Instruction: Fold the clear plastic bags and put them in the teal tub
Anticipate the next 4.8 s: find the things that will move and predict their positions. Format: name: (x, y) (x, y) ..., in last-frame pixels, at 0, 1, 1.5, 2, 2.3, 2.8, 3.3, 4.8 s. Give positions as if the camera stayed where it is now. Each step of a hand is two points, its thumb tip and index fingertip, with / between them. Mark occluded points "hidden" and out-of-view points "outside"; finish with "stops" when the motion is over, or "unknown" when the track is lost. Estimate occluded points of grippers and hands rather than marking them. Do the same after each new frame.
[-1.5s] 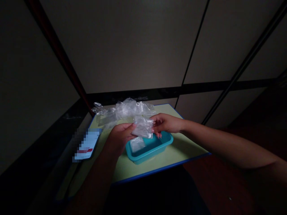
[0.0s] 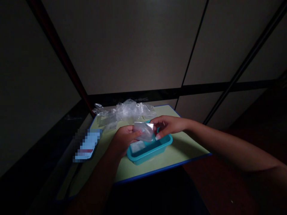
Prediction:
small folded clear plastic bag: (144, 131) (142, 130) (144, 129) (145, 132) (144, 132) (147, 136) (142, 134) (137, 143)
left hand: (144, 131)/(144, 130) (143, 129)/(143, 129) (146, 129)/(145, 129) (149, 135)/(148, 129) (149, 135)/(150, 130) (149, 136)/(148, 134) (146, 134)/(144, 134) (116, 131)/(120, 133)
right hand: (156, 139)/(152, 133) (153, 136)/(150, 128) (150, 132)/(154, 130) (149, 132)/(154, 131) (151, 132)/(153, 132) (136, 133)/(140, 128) (136, 124)/(141, 125) (146, 144)/(139, 143)

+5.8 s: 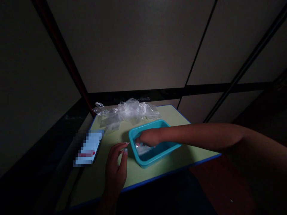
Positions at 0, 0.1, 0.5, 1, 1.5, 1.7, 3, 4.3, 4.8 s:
small folded clear plastic bag: (143, 147) (142, 147) (141, 148) (143, 147) (142, 145) (142, 146) (149, 141) hidden hidden
teal plastic tub: (154, 145) (154, 145) (154, 145) (154, 145) (154, 145) (154, 145) (159, 139) (170, 106) (168, 105)
left hand: (125, 151)/(128, 145) (124, 151)/(127, 146) (122, 152)/(126, 147) (123, 152)/(126, 148) (124, 151)/(126, 148) (124, 151)/(127, 148) (135, 162)/(135, 146) (142, 165)/(144, 151) (145, 166)/(144, 150)

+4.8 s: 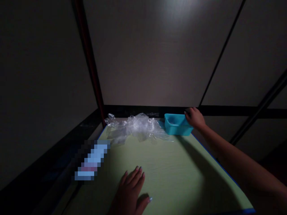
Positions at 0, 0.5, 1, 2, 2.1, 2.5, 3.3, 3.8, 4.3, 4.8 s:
large clear plastic bag: (141, 124) (141, 124) (138, 127) (153, 151) (153, 151) (150, 153) (149, 157) (147, 162) (148, 153) (152, 166)
left hand: (146, 198)/(148, 175) (148, 198)/(148, 176) (150, 197)/(149, 177) (148, 139)/(145, 135) (148, 140)/(145, 137) (146, 141)/(144, 142) (144, 140)/(143, 139) (143, 139)/(148, 143) (137, 134)/(139, 139) (140, 138)/(143, 140)
right hand: (185, 113)/(186, 111) (141, 123)/(140, 118) (137, 128)/(135, 126) (156, 137)/(153, 133) (155, 138)/(152, 133) (155, 139)/(153, 131) (150, 146)/(154, 146) (152, 147)/(154, 148) (158, 140)/(160, 140) (153, 157)/(156, 155)

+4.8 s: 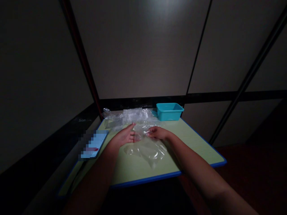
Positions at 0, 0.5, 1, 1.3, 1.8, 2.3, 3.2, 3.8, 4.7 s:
left hand: (134, 123)/(137, 126) (136, 124)/(137, 130) (139, 125)/(140, 128) (138, 127)/(139, 129) (135, 127)/(133, 130) (141, 126)/(141, 134) (146, 142)/(143, 136) (142, 137)/(139, 134) (137, 137)/(133, 136)
right hand: (146, 136)/(150, 136) (147, 141)/(151, 140) (147, 138)/(149, 139) (149, 135)/(151, 135) (152, 137)/(154, 135) (148, 136)/(148, 136) (147, 133)/(149, 135) (146, 137)/(147, 139) (153, 142)/(152, 138)

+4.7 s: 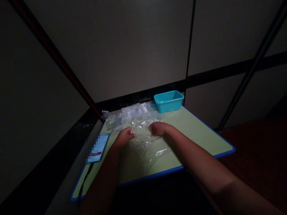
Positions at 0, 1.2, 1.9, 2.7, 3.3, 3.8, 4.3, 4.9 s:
large clear plastic bag: (146, 143) (151, 143) (148, 142) (152, 140) (152, 143) (151, 142) stops
left hand: (136, 135)/(132, 135) (148, 147)/(145, 131) (131, 128)/(130, 132) (136, 142)/(141, 141) (132, 145)/(140, 144) (123, 152)/(130, 150) (132, 137)/(138, 139) (141, 133)/(142, 135)
right hand: (154, 138)/(152, 134) (152, 116)/(152, 112) (147, 129)/(149, 128) (148, 131)/(149, 129) (149, 132)/(149, 129) stops

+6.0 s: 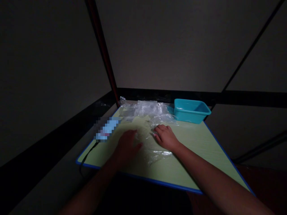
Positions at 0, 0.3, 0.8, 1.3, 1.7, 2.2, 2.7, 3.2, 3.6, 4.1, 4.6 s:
left hand: (141, 144)/(139, 133) (159, 159)/(156, 140) (151, 136)/(150, 128) (149, 131)/(149, 125) (145, 128)/(142, 121) (149, 150)/(149, 137) (151, 157)/(148, 137) (149, 155)/(148, 135) (163, 156)/(161, 136) (136, 151)/(135, 135) (162, 153)/(159, 136)
right hand: (155, 134)/(155, 133) (157, 129)/(156, 125) (152, 141)/(150, 131) (151, 143)/(149, 131) (150, 143)/(149, 130) (151, 139)/(148, 130) (153, 145)/(151, 132) (165, 152)/(162, 129) (169, 157)/(165, 131) stops

